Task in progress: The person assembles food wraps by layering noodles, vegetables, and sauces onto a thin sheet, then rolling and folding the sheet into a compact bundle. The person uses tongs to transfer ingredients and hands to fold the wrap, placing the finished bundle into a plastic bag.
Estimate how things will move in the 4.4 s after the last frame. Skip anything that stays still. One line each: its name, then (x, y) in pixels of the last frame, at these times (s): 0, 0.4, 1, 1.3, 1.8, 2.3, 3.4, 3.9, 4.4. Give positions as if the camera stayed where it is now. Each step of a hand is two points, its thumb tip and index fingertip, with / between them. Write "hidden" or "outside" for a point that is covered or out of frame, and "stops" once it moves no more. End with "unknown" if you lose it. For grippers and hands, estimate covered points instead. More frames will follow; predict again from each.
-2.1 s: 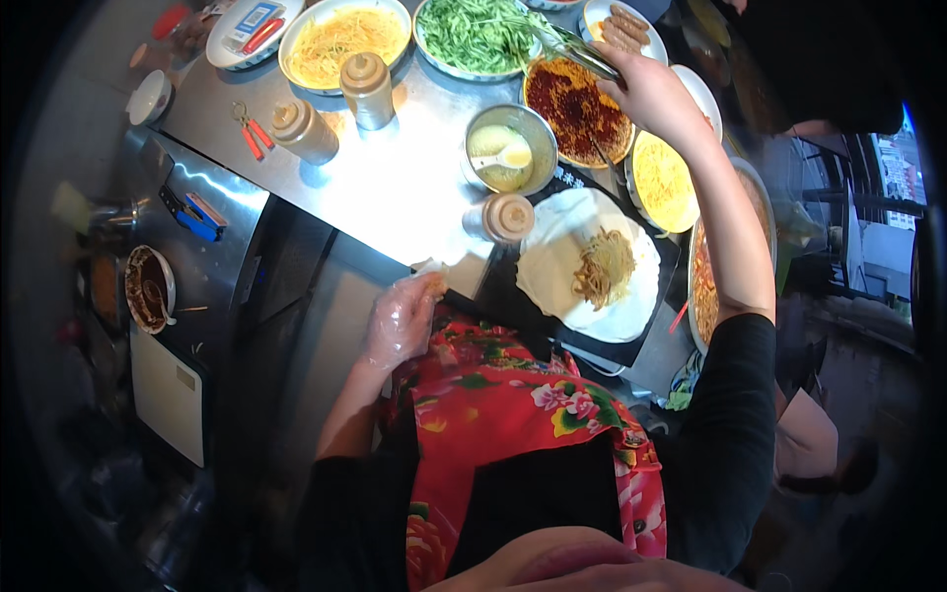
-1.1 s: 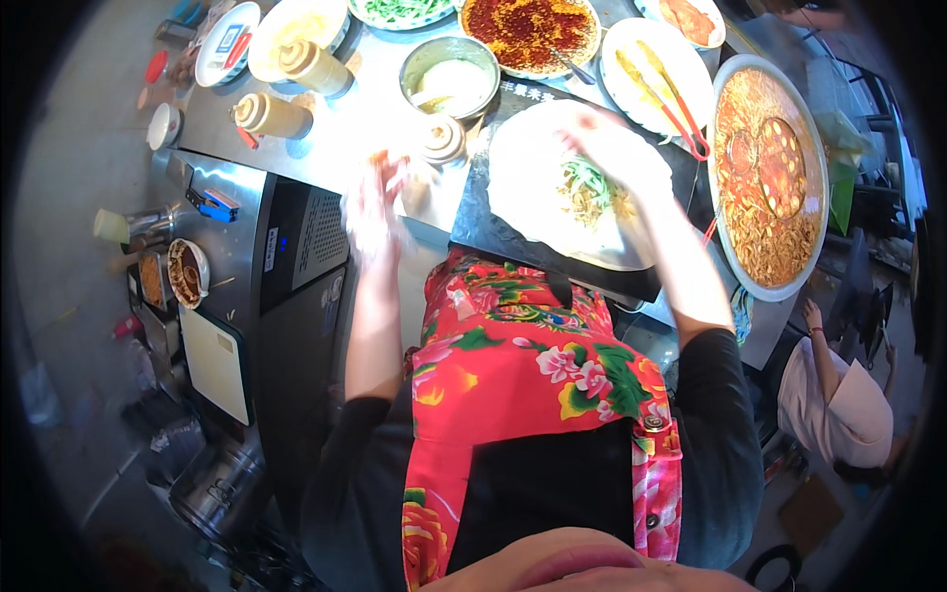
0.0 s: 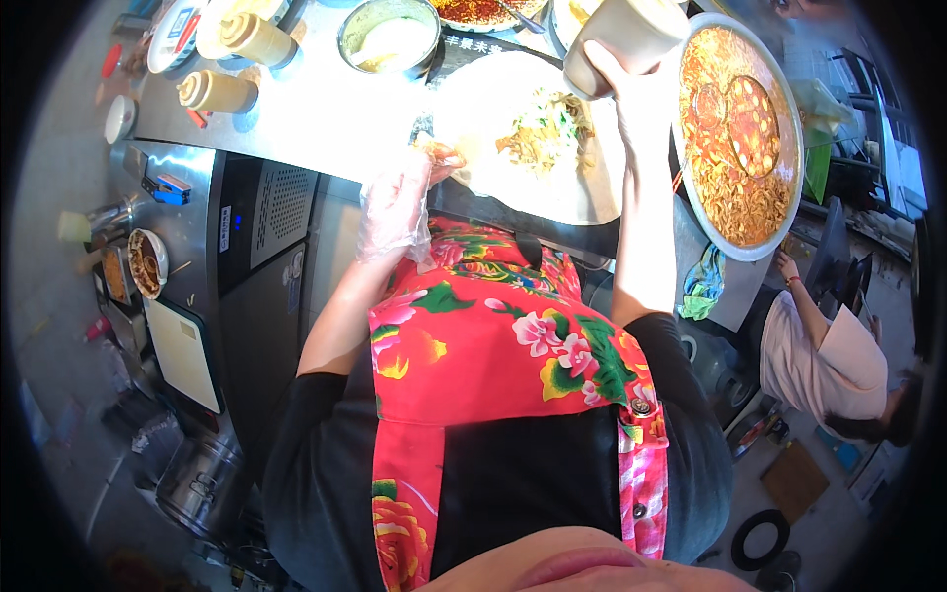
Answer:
red-handled metal tongs: (631, 44) (631, 44) (631, 44) (631, 44) (631, 44) (631, 44) (631, 44) (625, 89) (593, 141)
brown sauce squeeze bottle: (624, 40) (552, 71) (396, 98) stops
white soup spoon: (388, 53) (388, 53) (369, 39) (379, 33) (595, 116) (408, 27) stops
metal chili spoon: (518, 16) (518, 16) (518, 16) (518, 16) (518, 16) (535, 13) outside (533, 13) (533, 13)
left hand: (422, 157)/(446, 153) (382, 140)/(399, 129) (374, 91)/(391, 81) (351, 125)/(367, 115) (328, 143)/(341, 132) (316, 151)/(330, 137) (377, 155)/(393, 148) (466, 153)/(474, 148) (515, 134)/(512, 110)
right hand: (590, 55)/(640, 28) (543, 105)/(565, 74) (390, 37)/(402, 26) (410, 32)/(415, 24) (633, 121)/(632, 117) (532, 29)/(554, 3) (543, 19)/(551, 7) (626, 107)/(639, 80) (603, 174)/(602, 134)

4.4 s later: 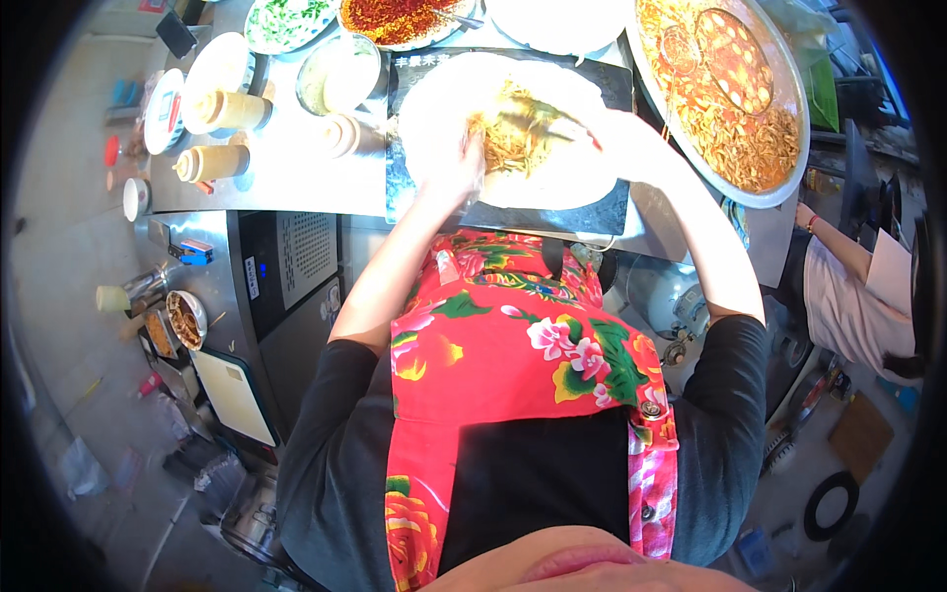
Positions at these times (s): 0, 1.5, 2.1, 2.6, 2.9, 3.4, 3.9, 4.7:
red-handled metal tongs: (550, 120) (537, 128) (593, 167) (796, 98) (789, 89) (805, 127) (800, 152) (603, 130)
orange braised food piece: hidden hidden hidden (770, 80) (759, 67) (768, 95) (740, 92) (542, 124)
left hand: (482, 135)/(475, 113) (477, 133)/(473, 118) (450, 137)/(449, 119) (447, 177)/(450, 149) (572, 143)/(594, 119) (743, 77)/(755, 76) (729, 69)/(728, 56) (524, 133)/(535, 106)
right hand: (584, 152)/(574, 111) (559, 167)/(565, 130) (600, 196)/(610, 159) (799, 124)/(790, 97) (800, 108)/(791, 93) (785, 152)/(793, 124) (768, 179)/(767, 154) (622, 149)/(605, 116)

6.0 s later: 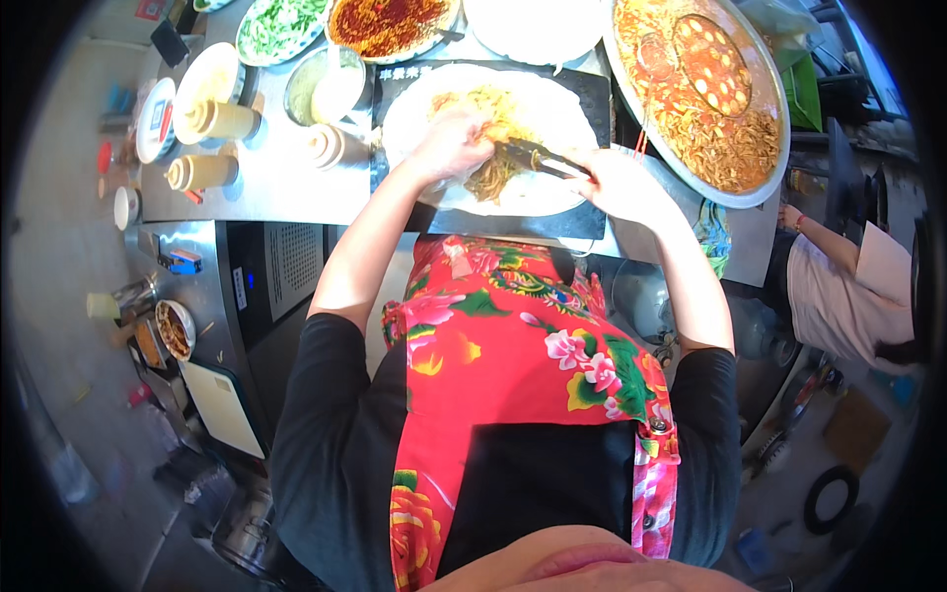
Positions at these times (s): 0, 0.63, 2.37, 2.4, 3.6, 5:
red-handled metal tongs: (540, 158) outside (711, 95) (680, 91) (537, 144) (541, 141)
orange braised food piece: (493, 136) (462, 117) hidden hidden hidden hidden
reddish meat slice: hidden outside (496, 116) (496, 116) (485, 122) (470, 111)
left hand: (485, 142)/(483, 135) (498, 161)/(494, 126) (463, 147)/(460, 134) (469, 144)/(468, 131) (467, 107)/(471, 99) (444, 107)/(455, 88)
right hand: (578, 186)/(566, 152) outside (719, 124)/(730, 95) (698, 132)/(704, 97) (566, 173)/(565, 141) (572, 170)/(567, 134)

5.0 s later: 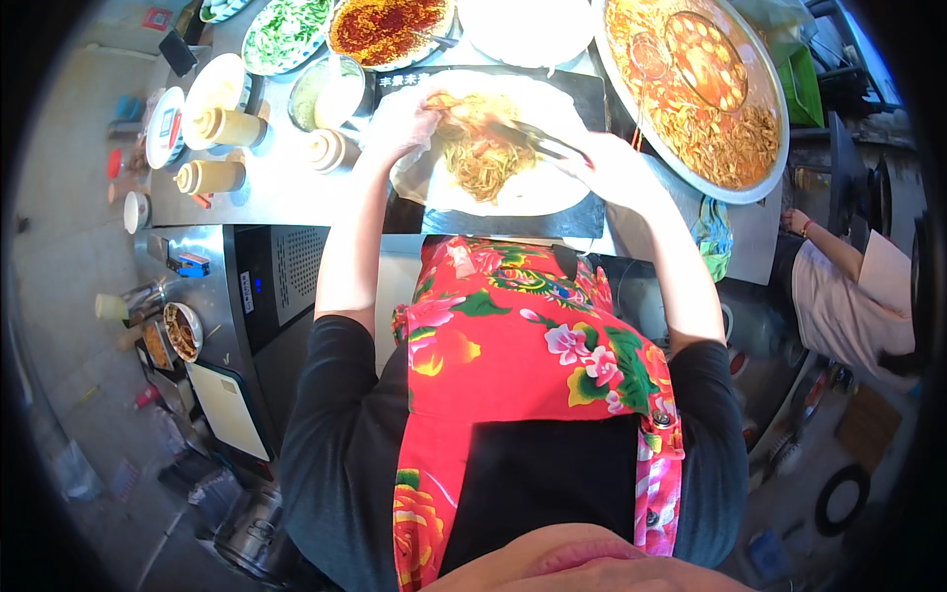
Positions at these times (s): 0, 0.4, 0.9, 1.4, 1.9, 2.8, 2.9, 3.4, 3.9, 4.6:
red-handled metal tongs: (536, 141) (541, 149) (552, 157) (549, 159) (541, 163) (524, 154) (533, 151) (531, 151) (546, 150) (545, 158)
reddish meat slice: (466, 114) (484, 126) (479, 124) (479, 125) (467, 119) hidden hidden hidden hidden hidden
left hand: (442, 111)/(452, 93) (483, 136)/(487, 124) (470, 137)/(471, 128) (481, 139)/(475, 134) (453, 116)/(451, 96) (472, 121)/(478, 95) (469, 116)/(471, 93) (469, 122)/(475, 104) (460, 125)/(468, 108) (480, 141)/(479, 130)
right hand: (566, 167)/(561, 133) (565, 176)/(564, 147) (574, 184)/(569, 153) (566, 186)/(568, 173) (567, 191)/(568, 152) (558, 183)/(555, 151) (560, 183)/(557, 152) (549, 178)/(549, 146) (556, 181)/(557, 151) (573, 192)/(573, 157)

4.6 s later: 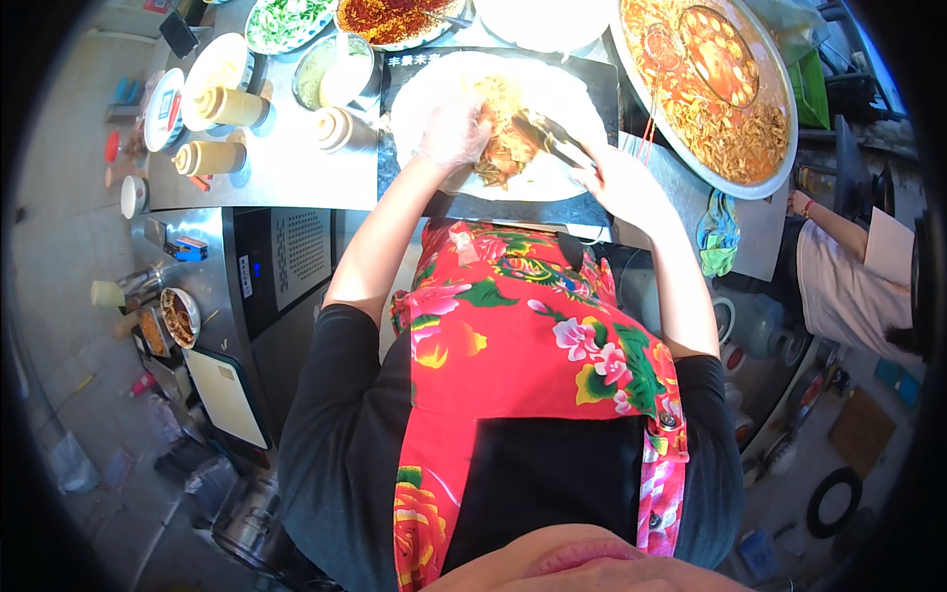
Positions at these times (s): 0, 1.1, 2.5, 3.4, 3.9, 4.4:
red-handled metal tongs: (553, 141) (550, 148) (559, 143) (581, 161) (571, 124) (557, 141)
left hand: (487, 121)/(486, 110) (487, 126)/(485, 118) (484, 102)/(475, 94) (467, 116)/(464, 102) (486, 62)/(483, 53) (489, 108)/(489, 102)
right hand: (581, 176)/(582, 140) (568, 173)/(566, 141) (574, 178)/(579, 148) (615, 187)/(608, 144) (591, 159)/(592, 117) (595, 172)/(590, 135)

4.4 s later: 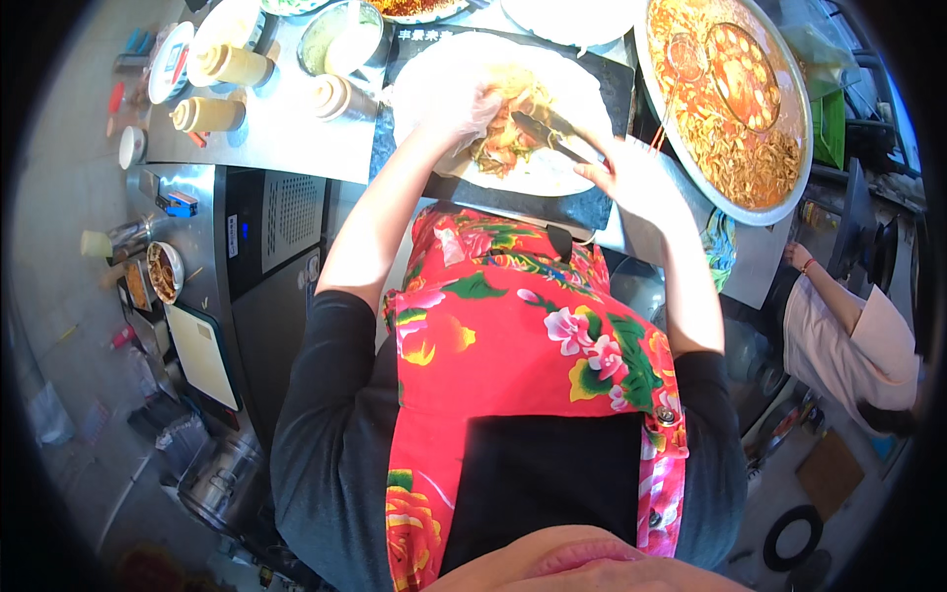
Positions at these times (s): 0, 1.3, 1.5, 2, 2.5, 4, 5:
red-handled metal tongs: (556, 136) (604, 1) stops
thin white wrap sheet: (503, 115) (504, 114) (504, 108) (518, 91) (529, 94) (491, 83) (505, 74)
pile of noodle filling: (507, 123) (507, 123) (508, 110) (532, 89) hidden hidden hidden
left hand: (494, 95)/(495, 89) (498, 194)/(492, 183) (479, 185)/(475, 172) (529, 107)/(535, 86) (530, 152)/(546, 118) (509, 120)/(484, 96) (519, 87)/(514, 63)
right hand: (592, 172)/(592, 134) (508, 188)/(517, 181) (518, 182)/(520, 175) (546, 102)/(551, 94) (600, 126)/(603, 110) (546, 119)/(503, 76) (544, 101)/(514, 60)

